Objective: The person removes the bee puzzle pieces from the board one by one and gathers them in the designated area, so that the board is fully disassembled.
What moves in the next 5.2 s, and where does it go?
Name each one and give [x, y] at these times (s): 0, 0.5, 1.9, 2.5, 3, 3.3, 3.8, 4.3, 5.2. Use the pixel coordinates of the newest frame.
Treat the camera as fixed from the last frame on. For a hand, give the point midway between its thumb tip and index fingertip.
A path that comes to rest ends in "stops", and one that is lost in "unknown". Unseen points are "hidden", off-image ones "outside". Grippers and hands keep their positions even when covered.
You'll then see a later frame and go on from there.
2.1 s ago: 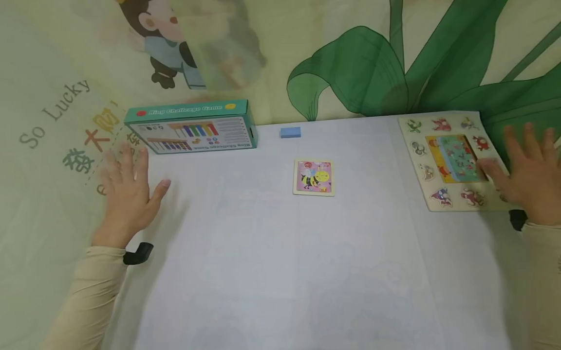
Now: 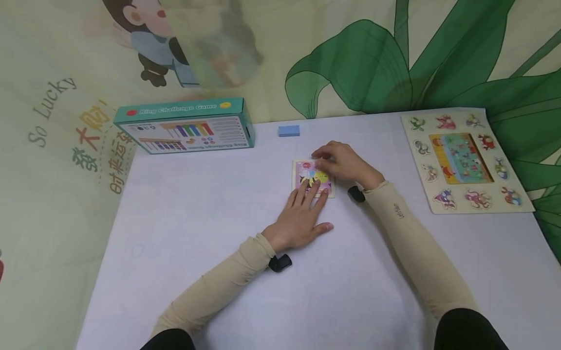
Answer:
right hand: [315, 160] [303, 166] [302, 167] [303, 168] [303, 168] [303, 169] [302, 168] [301, 170] [313, 159]

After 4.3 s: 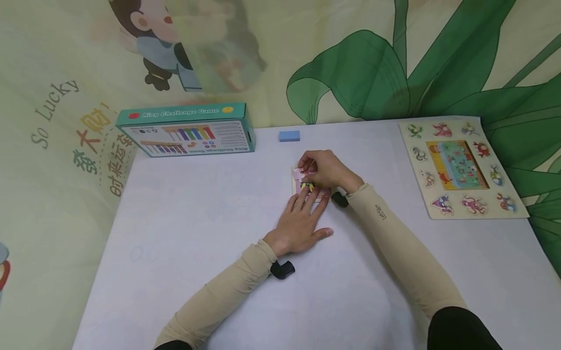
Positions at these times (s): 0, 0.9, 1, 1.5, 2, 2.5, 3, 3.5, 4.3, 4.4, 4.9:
pink corner puzzle piece: [306, 172] [311, 166] [316, 162] [341, 149] [348, 150] stops
right hand: [301, 174] [313, 164] [319, 160] [344, 146] [351, 148] [352, 151] [351, 152] [352, 151] [317, 166] [315, 167] [309, 171]

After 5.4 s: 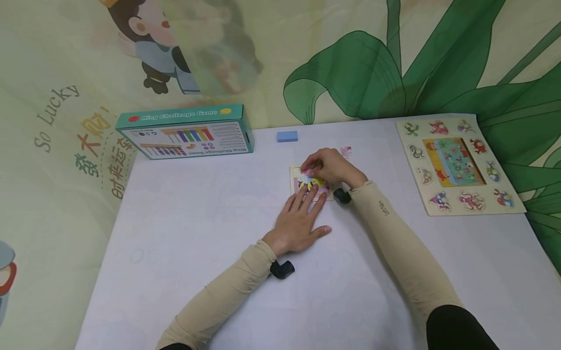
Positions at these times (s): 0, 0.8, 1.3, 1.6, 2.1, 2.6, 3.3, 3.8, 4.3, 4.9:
pink edge puzzle piece with red flower: [309, 172] [309, 170] [310, 171] [310, 171] [310, 171] [310, 169] [312, 169] [313, 163] [317, 160] [325, 161]
right hand: [305, 173] [306, 171] [308, 170] [309, 171] [309, 170] [311, 169] [314, 168] [313, 162] [319, 159] [326, 161]

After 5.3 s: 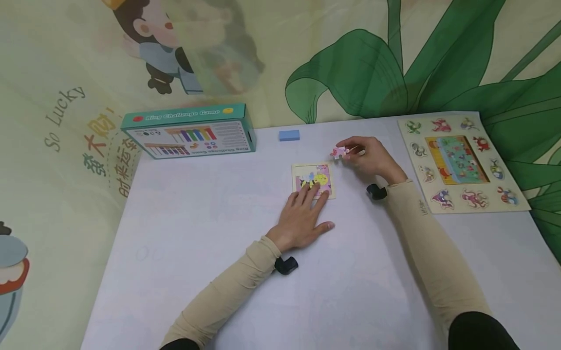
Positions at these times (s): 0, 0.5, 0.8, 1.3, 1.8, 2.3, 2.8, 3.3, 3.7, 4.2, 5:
pink edge puzzle piece with red flower: [340, 153] [354, 145] [360, 144] [368, 144] [366, 146] stops
right hand: [341, 152] [354, 144] [362, 142] [369, 142] [370, 145] [368, 147] [368, 146] [351, 151] [332, 163] [326, 168] [326, 169]

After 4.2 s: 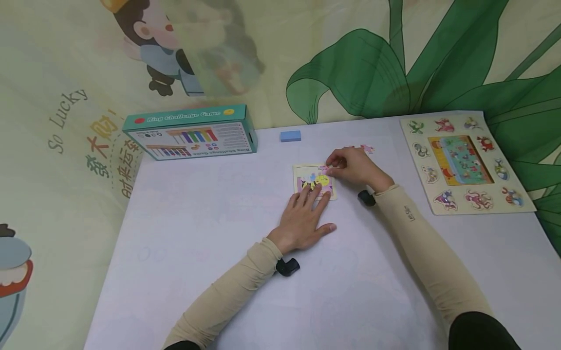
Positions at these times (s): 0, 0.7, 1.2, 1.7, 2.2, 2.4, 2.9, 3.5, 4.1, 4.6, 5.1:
pink and yellow corner puzzle piece: [325, 170] [325, 172] [327, 172] [328, 170] [328, 171] [328, 171] [327, 171] [332, 164] [355, 151] [373, 145] [383, 146]
right hand: [327, 169] [327, 170] [327, 170] [328, 170] [327, 170] [327, 170] [326, 169] [334, 163] [358, 150] [375, 144] [385, 142]

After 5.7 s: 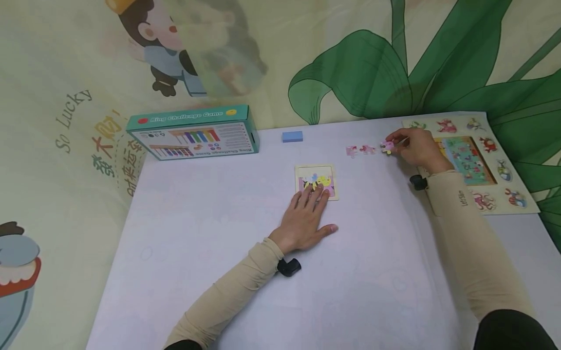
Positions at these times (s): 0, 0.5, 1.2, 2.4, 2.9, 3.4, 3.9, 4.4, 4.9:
right hand: [391, 144] [389, 146] [387, 146] [329, 163] [309, 176] [307, 181] [307, 180] [308, 180] [310, 172]

